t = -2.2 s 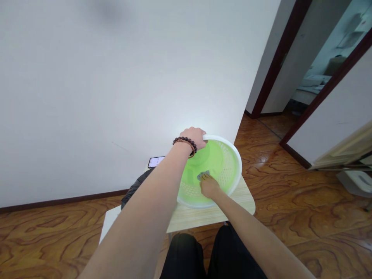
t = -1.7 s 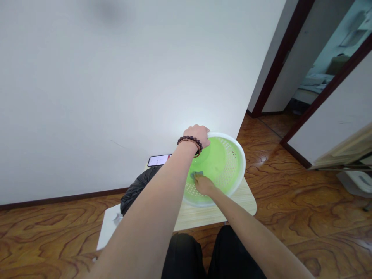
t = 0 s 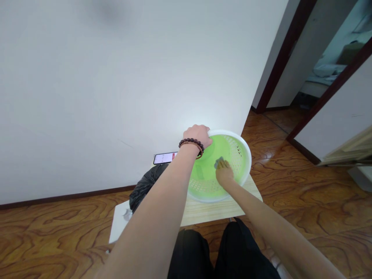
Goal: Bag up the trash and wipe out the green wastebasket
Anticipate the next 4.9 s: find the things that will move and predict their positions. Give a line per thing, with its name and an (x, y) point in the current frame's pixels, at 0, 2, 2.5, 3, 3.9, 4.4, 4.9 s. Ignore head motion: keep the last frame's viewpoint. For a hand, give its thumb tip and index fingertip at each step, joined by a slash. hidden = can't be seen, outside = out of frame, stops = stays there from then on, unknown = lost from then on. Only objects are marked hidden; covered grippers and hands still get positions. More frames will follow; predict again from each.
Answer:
small grey wiping cloth: (219, 163) (201, 170) hidden hidden (203, 171) (213, 172) (217, 170)
left hand: (206, 138)/(208, 135) (208, 139)/(205, 136) (207, 139)/(205, 137) (207, 139)/(205, 136) (207, 139)/(205, 136) (210, 138)/(203, 137) (202, 139)/(212, 116)
right hand: (217, 171)/(214, 167) (201, 171)/(200, 172) unknown

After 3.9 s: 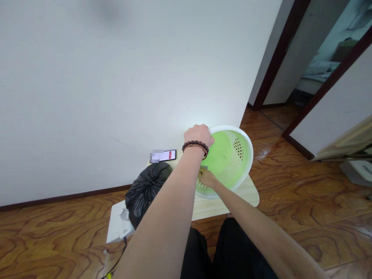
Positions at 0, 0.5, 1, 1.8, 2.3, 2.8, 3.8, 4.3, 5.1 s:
green wastebasket with white rim: (221, 161) (221, 162) (212, 165) (217, 164) (214, 164) (216, 163) (217, 164) (218, 164) (220, 166)
small grey wiping cloth: (203, 169) (213, 170) (217, 168) (211, 172) (209, 172) (215, 165) (214, 164) (214, 166) (206, 173)
left hand: (208, 137)/(206, 134) (211, 136)/(203, 135) (204, 137)/(213, 113) (222, 135)/(210, 133) (220, 135)/(209, 134) (223, 135)/(210, 134) (211, 137)/(211, 135) (209, 136)/(210, 134) (219, 134)/(214, 121)
right hand: (199, 171)/(198, 171) (211, 176)/(211, 172) (214, 176)/(214, 170) (214, 180)/(212, 174) (210, 178)/(209, 174) (215, 171)/(214, 165) (214, 172)/(211, 165) (214, 173)/(211, 166) (206, 177)/(203, 171)

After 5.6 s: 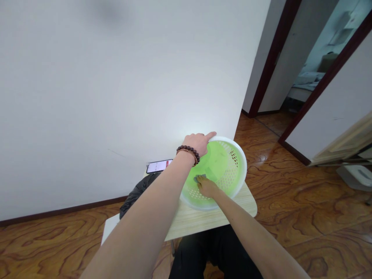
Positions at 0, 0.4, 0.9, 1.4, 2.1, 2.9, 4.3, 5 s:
green wastebasket with white rim: (212, 173) (209, 173) (210, 173) (210, 175) (208, 174) (208, 173) stops
small grey wiping cloth: (199, 178) (199, 179) (198, 180) (198, 180) (213, 166) (186, 175) (211, 171) (209, 167)
left hand: (209, 142)/(216, 133) (210, 144)/(205, 142) (204, 144)/(207, 134) (203, 151)/(209, 138) (205, 149)/(208, 145) (203, 149)/(207, 144) (187, 146)/(184, 127) (195, 147)/(203, 143)
right hand: (198, 183)/(197, 178) (198, 184)/(197, 178) (198, 184)/(196, 178) (197, 186)/(195, 179) (214, 172)/(211, 167) (187, 175)/(184, 176) (212, 178)/(210, 177) (207, 174)/(206, 168)

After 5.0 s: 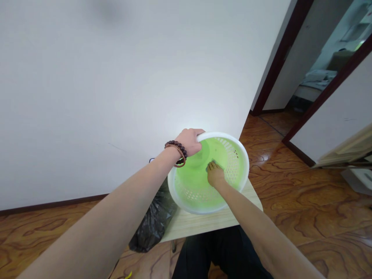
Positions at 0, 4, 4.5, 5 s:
green wastebasket with white rim: (208, 172) (218, 172) stops
small grey wiping cloth: (210, 166) (210, 166) (209, 176) (192, 179)
left hand: (197, 145)/(206, 140) (208, 148)/(211, 143) stops
right hand: (208, 173)/(207, 167) (210, 173)/(205, 168) (211, 182)/(205, 176) (195, 181)/(189, 175)

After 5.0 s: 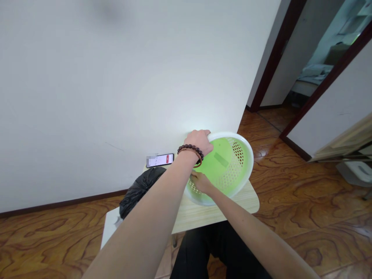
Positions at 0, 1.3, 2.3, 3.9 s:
green wastebasket with white rim: (219, 168) (216, 164) (217, 165) (224, 202)
small grey wiping cloth: (192, 175) (212, 168) hidden (213, 222)
left hand: (206, 145)/(209, 140) (213, 135)/(205, 129) (202, 145)/(206, 139) (198, 230)/(197, 221)
right hand: (195, 177)/(190, 172) (215, 175)/(211, 169) (189, 169)/(187, 166) (214, 235)/(207, 223)

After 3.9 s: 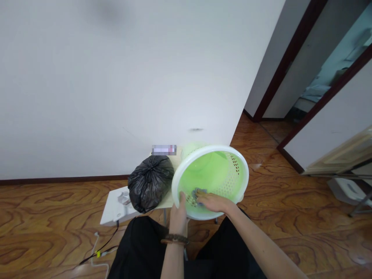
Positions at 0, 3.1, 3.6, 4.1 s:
green wastebasket with white rim: (209, 180) (217, 189) (216, 191) (219, 191)
small grey wiping cloth: (199, 195) (205, 179) hidden hidden
left hand: (187, 193)/(187, 191) (194, 216)/(193, 207) (194, 219)/(191, 210) (198, 217)/(194, 209)
right hand: (198, 203)/(194, 197) (199, 184)/(198, 179) (193, 182)/(192, 177) (195, 181)/(192, 176)

